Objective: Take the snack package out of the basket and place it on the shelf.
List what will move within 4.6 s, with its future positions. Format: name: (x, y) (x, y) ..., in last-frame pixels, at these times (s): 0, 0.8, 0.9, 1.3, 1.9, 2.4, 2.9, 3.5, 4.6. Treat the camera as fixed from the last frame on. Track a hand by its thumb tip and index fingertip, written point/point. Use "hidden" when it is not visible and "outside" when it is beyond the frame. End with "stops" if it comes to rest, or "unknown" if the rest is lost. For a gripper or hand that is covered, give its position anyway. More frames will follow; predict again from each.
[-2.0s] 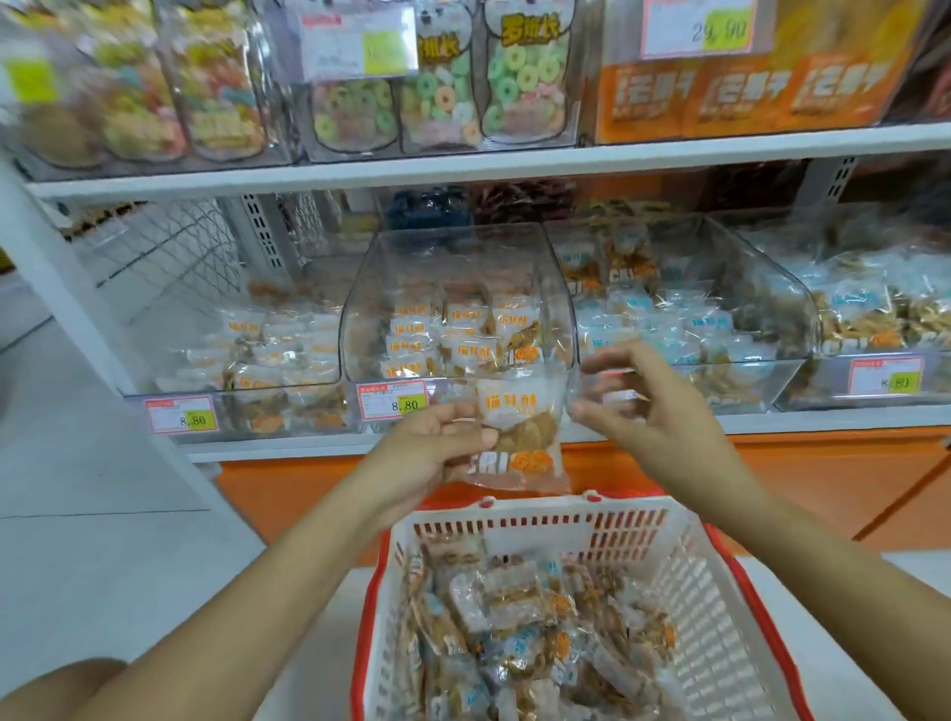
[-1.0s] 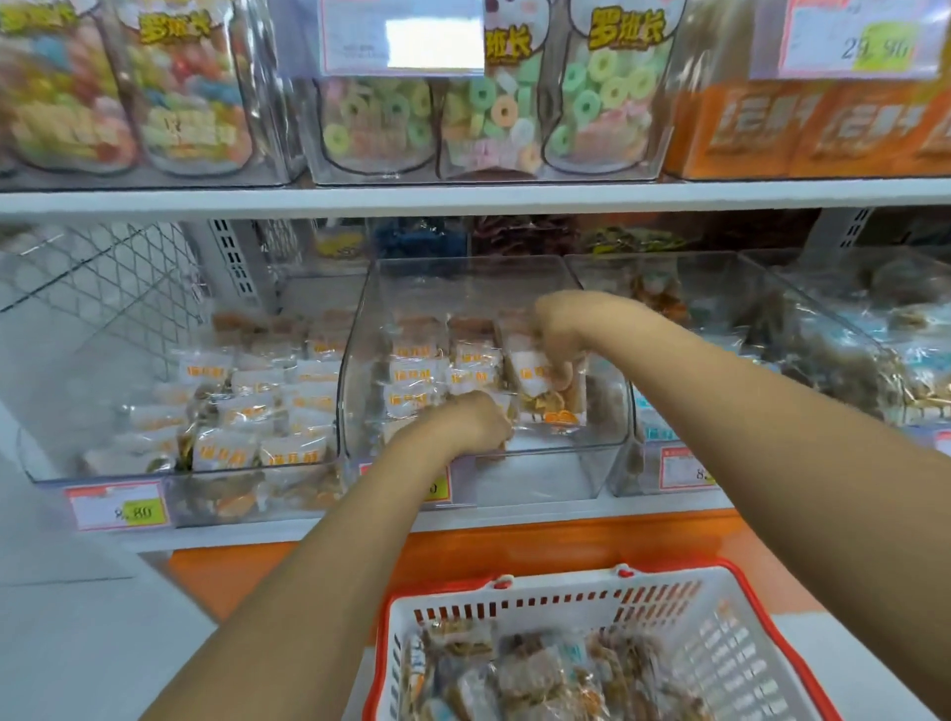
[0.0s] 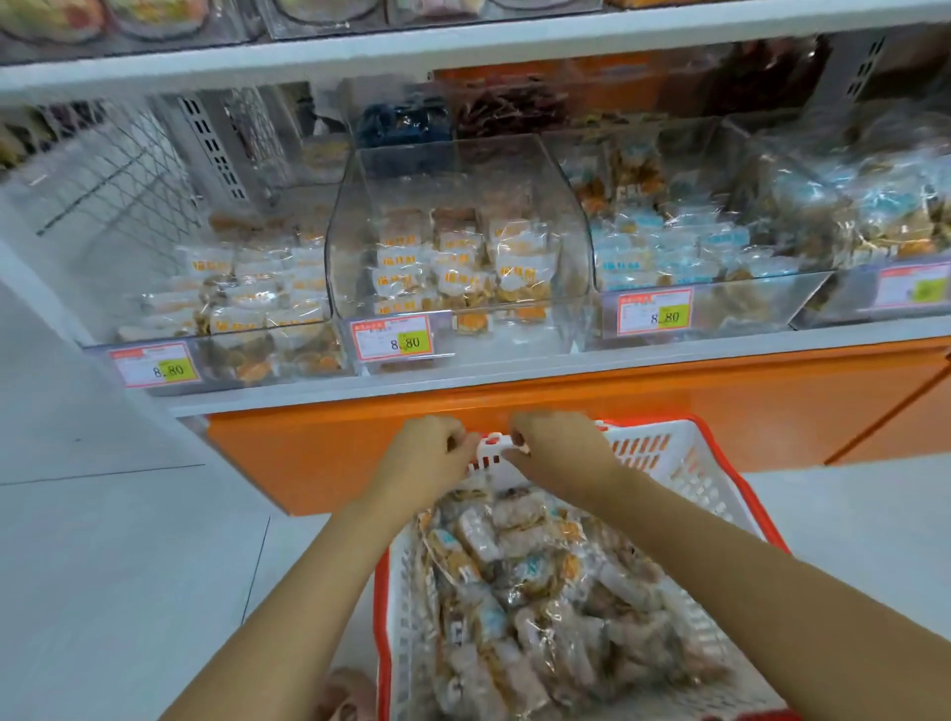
blue-label snack packet: hidden (526, 524) (536, 519) (591, 401) (746, 158) (689, 145) (684, 156) (678, 191) (686, 149)
left hand: (475, 428)/(459, 460) (496, 548)/(478, 503) (522, 534)/(497, 492) (547, 383)/(546, 380) (600, 211)/(570, 179) (630, 205)/(630, 201) (620, 221)/(613, 215) (677, 140)/(654, 184) (630, 218)/(615, 210)
right hand: (507, 442)/(517, 438) (551, 522)/(543, 525) (556, 514)/(548, 519) (617, 384)/(584, 397) (732, 175)/(751, 171) (702, 145)/(705, 120) (702, 163)/(728, 123) (690, 218)/(680, 158) (720, 144)/(722, 129)

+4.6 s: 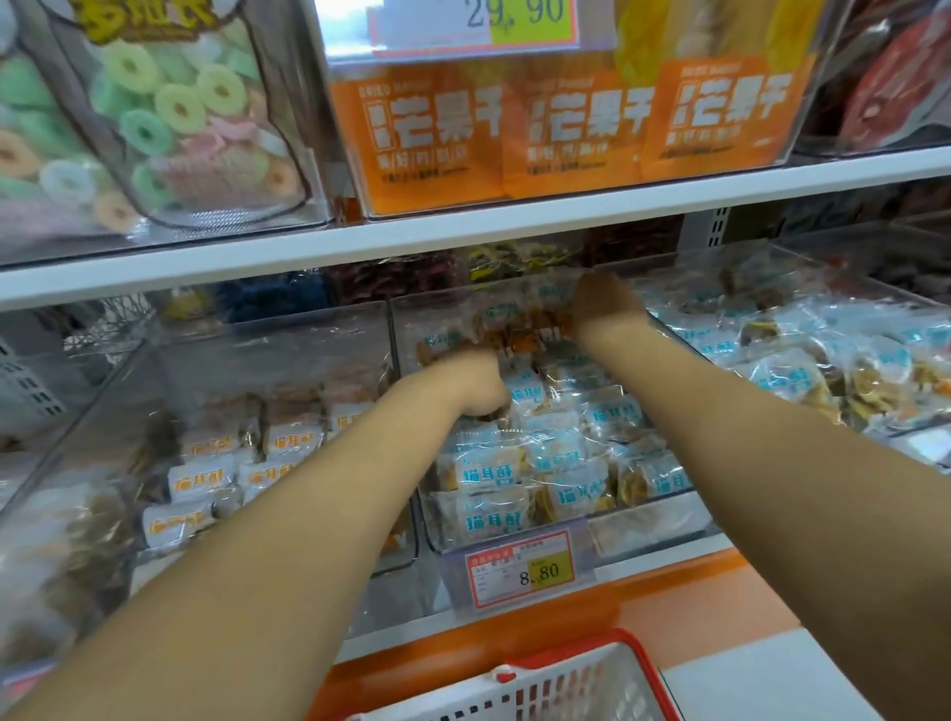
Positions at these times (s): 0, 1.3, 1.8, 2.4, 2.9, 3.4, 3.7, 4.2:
blue-label snack packet: hidden outside outside outside (467, 338) (451, 357) (449, 387) (449, 387)
left hand: (504, 389)/(489, 375) outside outside outside (445, 450)/(399, 408) (442, 452)/(409, 411) (417, 500)/(385, 436) outside
right hand: (591, 299)/(593, 281) outside outside outside (473, 359)/(485, 371) (447, 361)/(506, 343) (448, 477)/(488, 495) outside

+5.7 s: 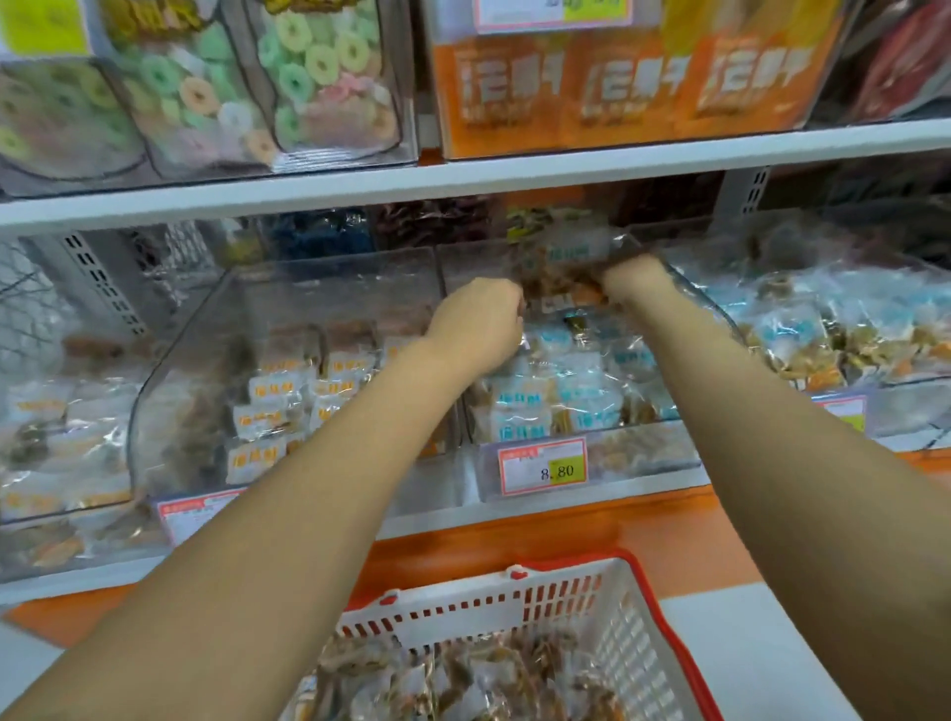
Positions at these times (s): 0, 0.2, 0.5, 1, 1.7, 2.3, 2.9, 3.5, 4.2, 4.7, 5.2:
blue-label snack packet: (569, 268) (555, 271) (553, 283) stops
orange-label snack packet: hidden hidden hidden hidden (477, 691) (454, 621) (363, 506) (344, 458) stops
left hand: (511, 314)/(512, 312) (508, 326)/(504, 326) (504, 325)/(503, 326) (516, 442)/(474, 499) outside (435, 631)/(447, 594) (336, 450)/(324, 450) (225, 438)/(263, 460) outside outside (451, 678)/(463, 716)
right hand: (585, 271)/(579, 267) (567, 272)/(569, 277) (572, 267)/(578, 276) (550, 360)/(585, 397) (505, 692)/(505, 677) (527, 603)/(493, 601) (344, 507)/(383, 486) (353, 453)/(390, 422) outside outside (539, 545)/(536, 574)

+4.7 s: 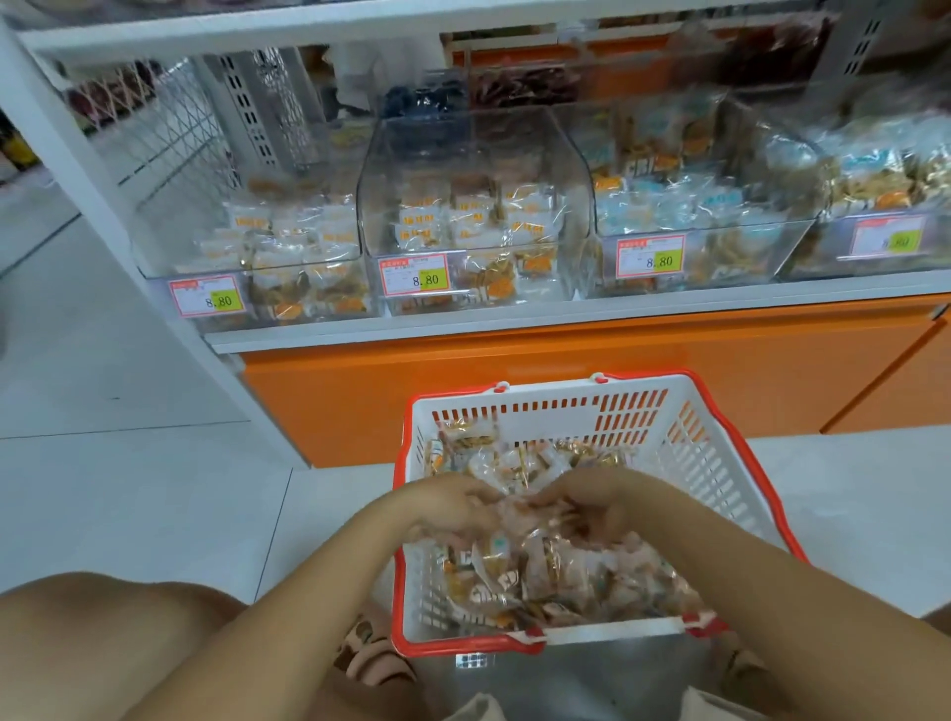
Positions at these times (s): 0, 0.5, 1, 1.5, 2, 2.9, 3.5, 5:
blue-label snack packet: (523, 516) (619, 345) (655, 245) (690, 154) (720, 130) (698, 128) (696, 144) (696, 144)
left hand: (496, 530)/(496, 499) (586, 368)/(595, 386) (609, 202)/(620, 216) (640, 120)/(647, 134) (653, 179)/(641, 165) (644, 178)/(652, 159) (660, 217)/(628, 262) (581, 449)/(575, 480)
right hand: (529, 507)/(536, 514) (648, 297)/(643, 321) (691, 245)/(669, 254) (722, 179)/(699, 171) (741, 88)/(732, 86) (708, 148)/(689, 105) (658, 240)/(676, 262) (623, 457)/(644, 463)

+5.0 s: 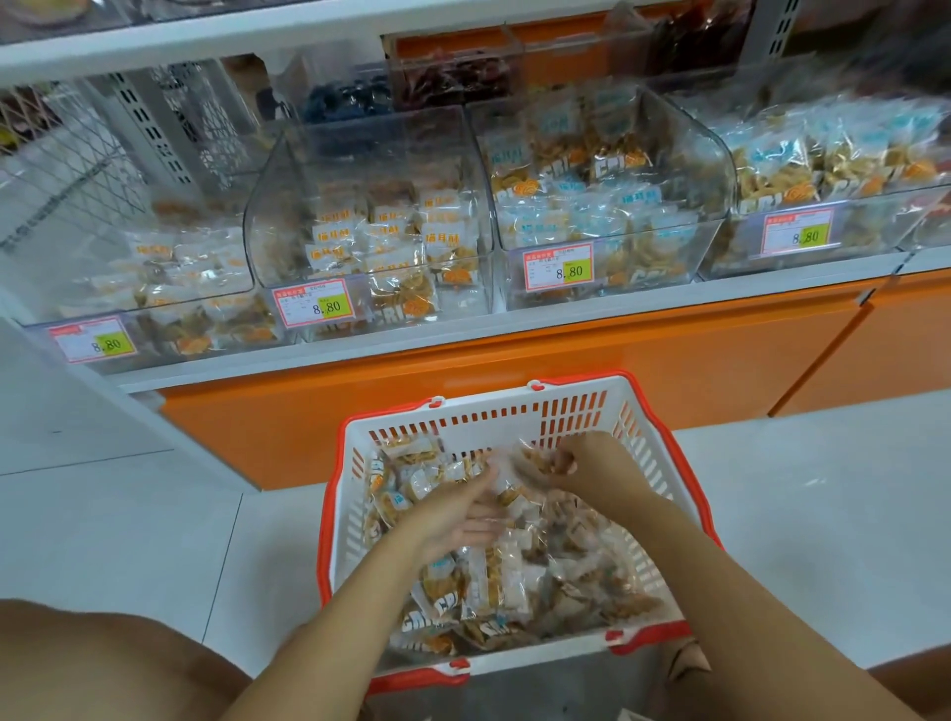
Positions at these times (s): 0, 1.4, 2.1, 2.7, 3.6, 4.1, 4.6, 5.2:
orange-label snack packet: (523, 468) (452, 230) (454, 256) stops
blue-label snack packet: hidden hidden hidden (483, 568) (437, 362) (535, 244) (541, 146) (518, 169)
left hand: (505, 468)/(506, 497) (364, 258)/(379, 272) (406, 246)/(403, 268) (370, 520)/(371, 531) (421, 366)/(426, 354) (498, 256)/(488, 237) (501, 150)/(479, 120) (505, 165)/(491, 152)
right hand: (551, 471)/(569, 478) (441, 185)/(449, 180) (455, 212)/(446, 187) (506, 572)/(501, 554) (472, 329)/(481, 295) (508, 272)/(505, 253) (558, 108)/(568, 122) (536, 130)/(554, 145)

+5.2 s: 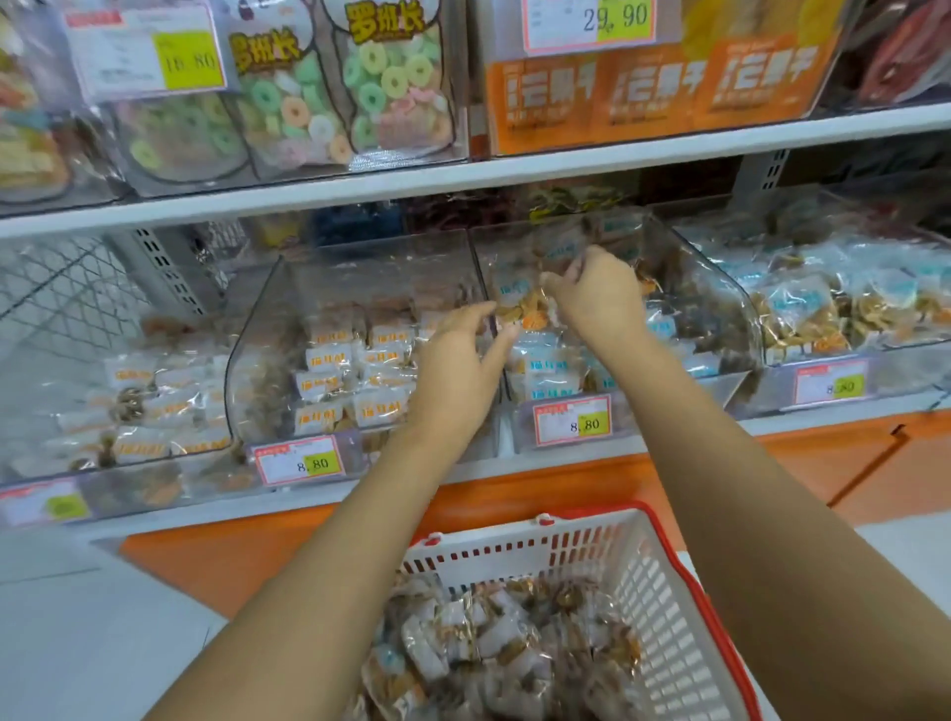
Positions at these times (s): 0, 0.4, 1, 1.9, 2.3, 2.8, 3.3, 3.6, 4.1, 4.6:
orange-label snack packet: hidden hidden (492, 637) (379, 444) (439, 384) (451, 412) stops
blue-label snack packet: hidden hidden hidden hidden hidden hidden (408, 664) (388, 671) (335, 624) (313, 570)
left hand: (513, 319)/(498, 298) (419, 592)/(423, 613) (407, 648)/(419, 667) (380, 447)/(353, 404) (391, 402)/(361, 441) (375, 399)/(390, 407) (306, 663)/(316, 663) (292, 697)/(301, 710) (347, 586)/(371, 590) (320, 566)/(311, 585)
right hand: (545, 271)/(564, 286) (513, 579)/(547, 593) (509, 620)/(512, 627) (376, 476)/(365, 417) (444, 389)/(434, 359) (457, 379)/(440, 368) (405, 675)/(429, 669) (389, 690)/(402, 674) (356, 676)/(347, 667) (333, 568)/(344, 488)

